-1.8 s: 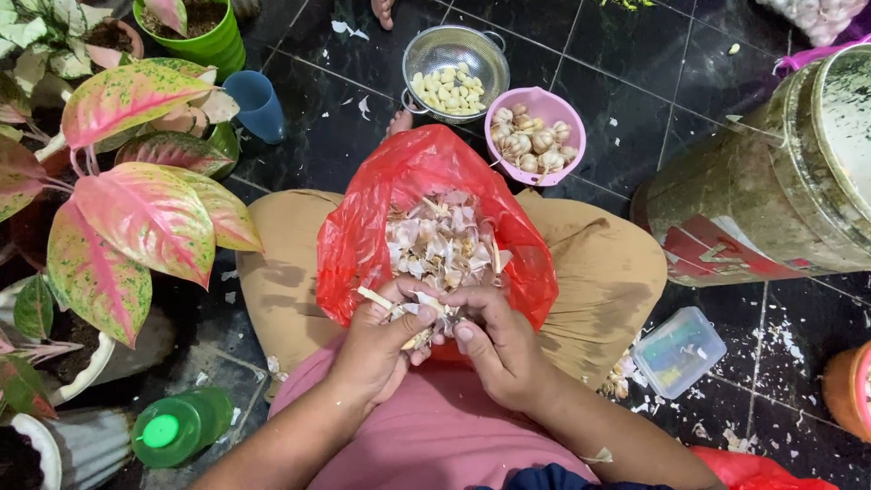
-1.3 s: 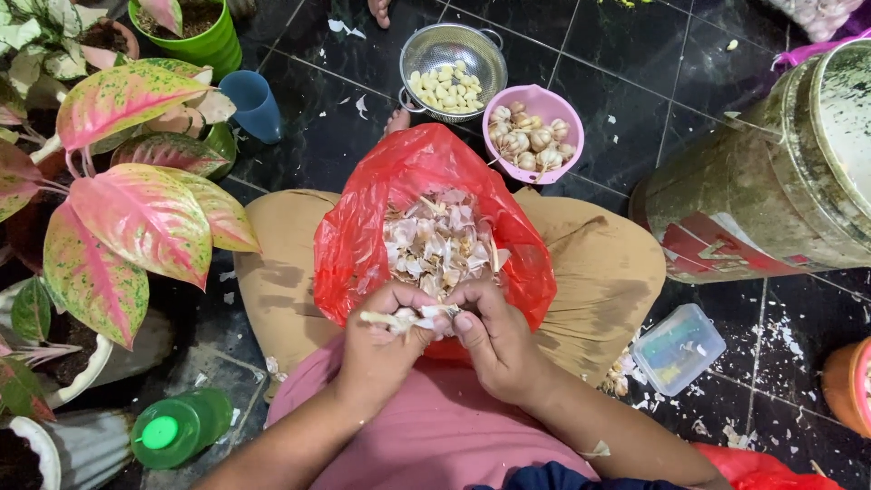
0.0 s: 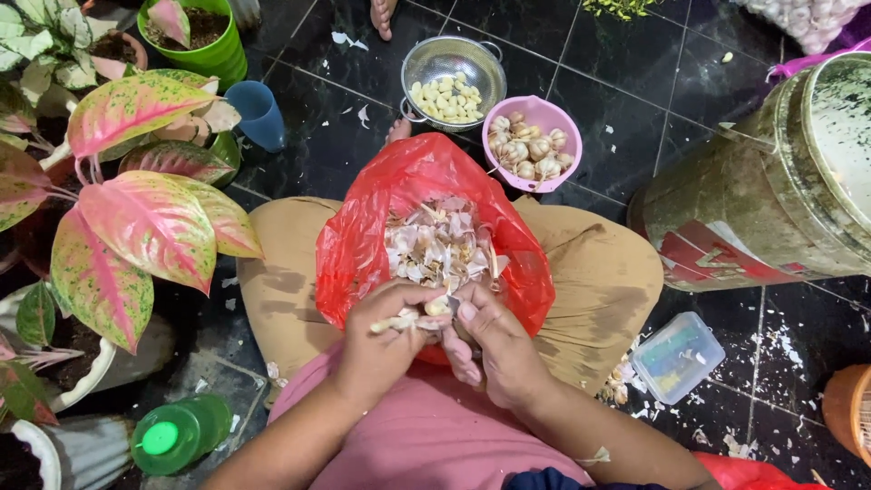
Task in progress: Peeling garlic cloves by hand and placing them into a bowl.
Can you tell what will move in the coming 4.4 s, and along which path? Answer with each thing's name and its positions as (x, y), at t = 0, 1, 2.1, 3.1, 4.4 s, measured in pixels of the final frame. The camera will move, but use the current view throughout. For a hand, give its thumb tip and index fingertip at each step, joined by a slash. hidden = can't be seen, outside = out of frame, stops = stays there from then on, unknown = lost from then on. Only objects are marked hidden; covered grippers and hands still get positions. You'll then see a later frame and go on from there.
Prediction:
left hand: (430, 322)/(437, 292) (438, 328)/(435, 312) (418, 337)/(439, 298) (427, 324)/(435, 296) (429, 326)/(429, 299)
right hand: (464, 305)/(454, 315) (458, 324)/(446, 305) (461, 318)/(447, 308) (465, 305)/(454, 298) (458, 327)/(443, 297)

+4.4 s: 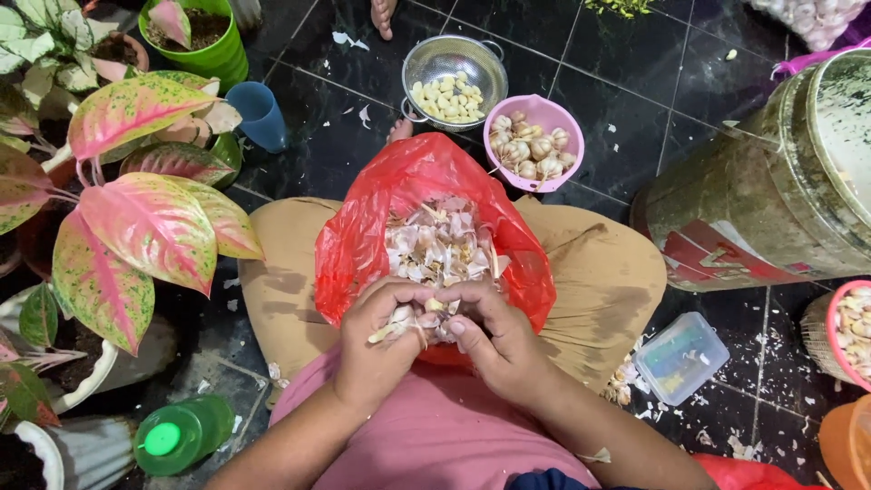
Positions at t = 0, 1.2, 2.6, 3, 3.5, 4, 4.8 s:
garlic bulb with long stalk: (400, 323) (404, 328) (400, 321) (397, 314) (394, 317) (411, 330) (418, 333)
garlic clove: (434, 306) (444, 315) (434, 308) (417, 293) (434, 303) (421, 303) (443, 308)
left hand: (428, 326)/(428, 298) (440, 338)/(432, 314) (441, 327)/(430, 295) (420, 306)/(408, 284) (440, 315)/(417, 300) (424, 296)/(435, 278) (442, 314)/(445, 295)
right hand: (457, 327)/(442, 296) (466, 309)/(453, 300) (455, 306)/(453, 298) (466, 302)/(448, 275) (463, 302)/(456, 298) (506, 282)/(494, 270) (516, 289)/(508, 272)

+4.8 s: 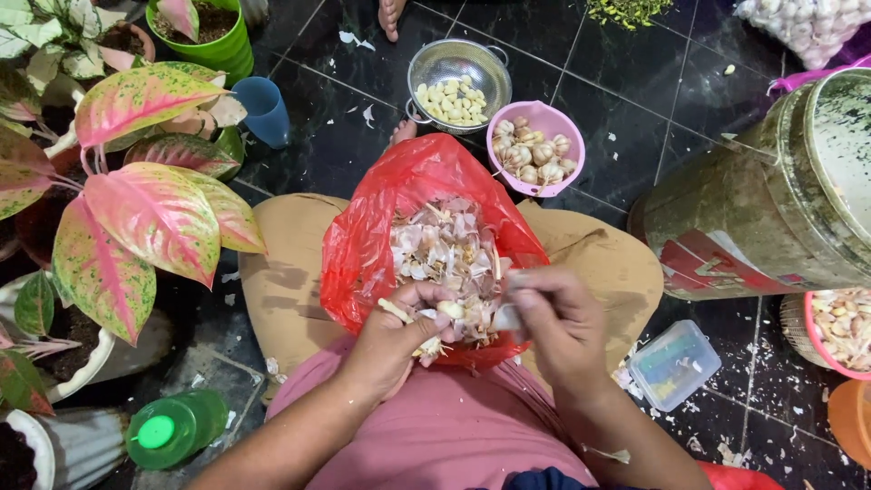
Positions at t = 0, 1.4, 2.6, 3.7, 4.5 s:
garlic bulb with long stalk: (422, 333) (373, 321) (396, 333) hidden hidden
small paring knife: (509, 283) hidden (472, 283) hidden (548, 225)
garlic clove: (448, 310) (406, 303) (447, 309) hidden hidden
left hand: (446, 315)/(449, 298) (410, 321)/(385, 284) (420, 340)/(428, 300) unknown
right hand: (522, 292)/(515, 275) (487, 318)/(478, 249) (456, 305)/(453, 302) (517, 167)/(518, 158) (586, 256)/(563, 229)

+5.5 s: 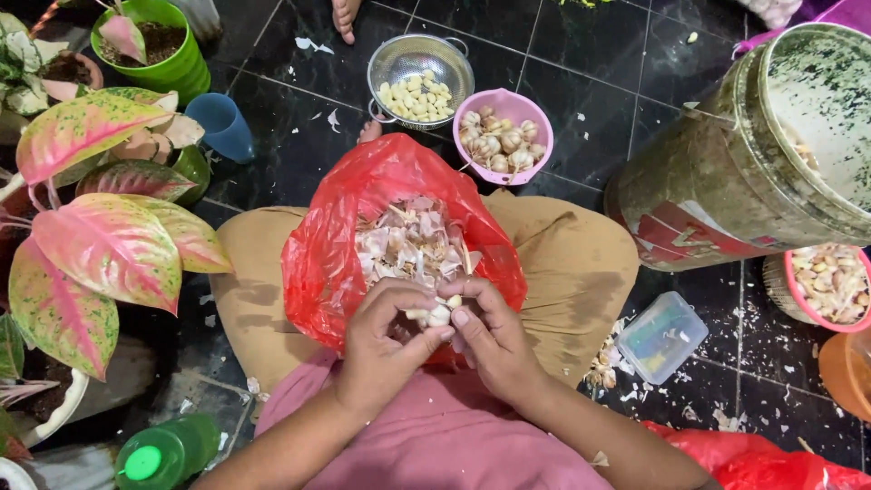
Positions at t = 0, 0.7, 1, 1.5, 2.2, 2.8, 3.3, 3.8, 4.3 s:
garlic bulb with long stalk: (427, 316) (406, 322) (403, 327) (400, 329) (398, 319) (399, 325) (390, 311) (400, 320) (403, 321)
small paring knife: (455, 335) (440, 323) (439, 347) (439, 346) hidden hidden hidden hidden hidden
garlic clove: (453, 302) (435, 305) (418, 298) (416, 300) (424, 308) (427, 312) (422, 303) (434, 313) (433, 301)
left hand: (446, 332)/(433, 307) (427, 308)/(417, 296) (418, 306)/(424, 292) (415, 309)/(418, 300) (429, 317)/(422, 303) (429, 325)/(430, 300) (420, 316)/(414, 286) (434, 318)/(434, 302) (425, 317)/(423, 287)
right hand: (460, 314)/(446, 291) (453, 309)/(423, 281) (440, 322)/(425, 288) (437, 317)/(424, 300) (449, 309)/(442, 304) (460, 296)/(449, 282) (450, 310)/(433, 296) (455, 302)/(442, 294) (458, 307)/(445, 295)

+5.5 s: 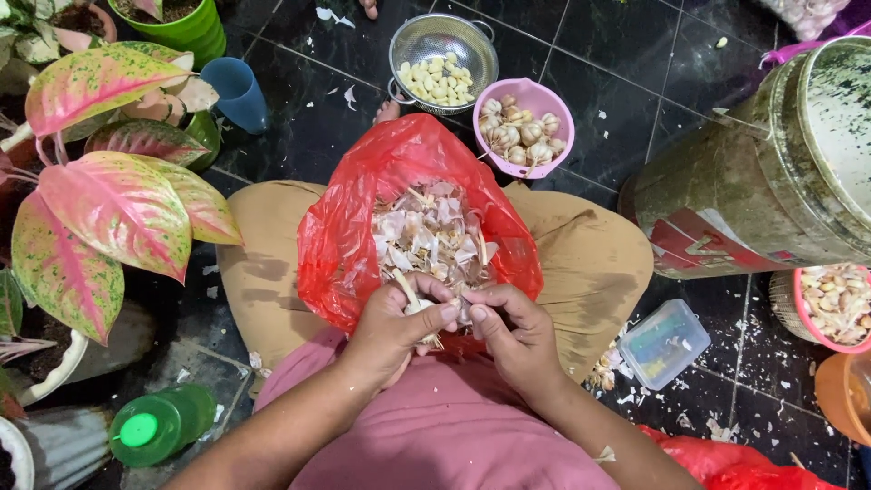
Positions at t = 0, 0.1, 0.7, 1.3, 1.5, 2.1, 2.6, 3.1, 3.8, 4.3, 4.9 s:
garlic bulb with long stalk: (418, 310) (417, 309) (398, 295) (411, 309) (412, 310) (407, 306) (406, 308) (408, 313) (406, 304) (408, 319) (362, 289)
small paring knife: hidden hidden hidden (459, 344) (456, 345) hidden hidden hidden hidden (468, 281) (471, 280)
garlic clove: (453, 304) (453, 302) (427, 288) (441, 307) (437, 308) (432, 299) (439, 304) (444, 312) (440, 303) (449, 309) hidden
left hand: (455, 309)/(444, 298) (455, 309)/(445, 296) (424, 305)/(419, 268) (439, 327)/(431, 292) (437, 327)/(428, 297) (445, 312)/(435, 287) (436, 314)/(431, 291) (447, 322)/(437, 306) (439, 301)/(432, 283) (440, 328)/(441, 303) (390, 272)/(387, 256)
right hand: (475, 306)/(463, 293) (476, 305)/(463, 292) (493, 307)/(482, 283) (463, 323)/(453, 297) (459, 321)/(447, 301) (488, 290)/(475, 270) (453, 325)/(439, 292) (465, 306)/(450, 295) (549, 286)/(541, 255) (458, 292)/(451, 295) (444, 292)/(438, 281)

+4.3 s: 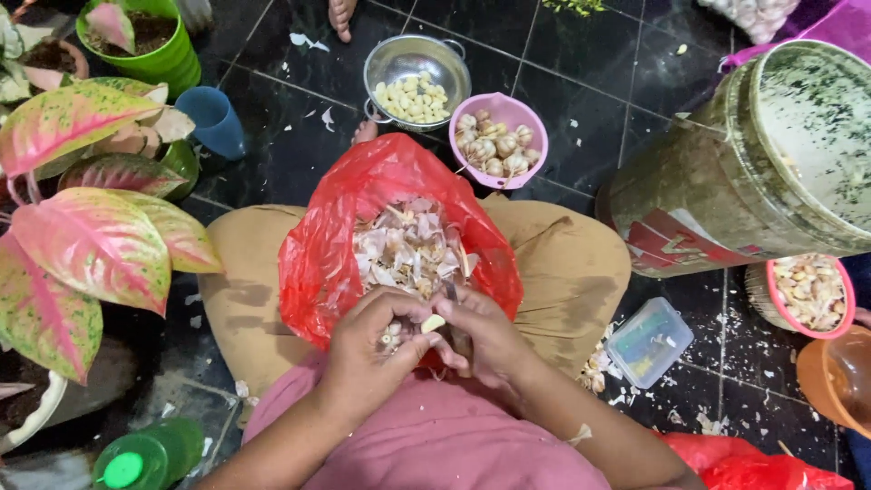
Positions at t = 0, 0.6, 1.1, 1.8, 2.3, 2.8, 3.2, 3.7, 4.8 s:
garlic bulb with long stalk: (392, 335) (345, 308) (344, 311) (380, 321) (366, 319) (388, 316) (380, 305) (412, 306) (419, 309)
small paring knife: (450, 294) (454, 293) (455, 293) (458, 294) (447, 267) (494, 89) (503, 95) hidden hidden
left hand: (424, 343)/(424, 317) (373, 290)/(369, 274) (351, 298)/(334, 261) (424, 327)/(406, 295) (404, 318)/(403, 300) (389, 340)/(405, 291) (387, 325)/(388, 290) (428, 329)/(413, 283) (413, 324)/(421, 301)
right hand: (441, 306)/(435, 309) (428, 306)/(422, 296) (419, 337)/(418, 317) (426, 308)/(431, 303) (433, 294)/(422, 279) (475, 117)/(478, 106) (492, 101)/(476, 95) (450, 314)/(420, 282) (439, 318)/(419, 292)

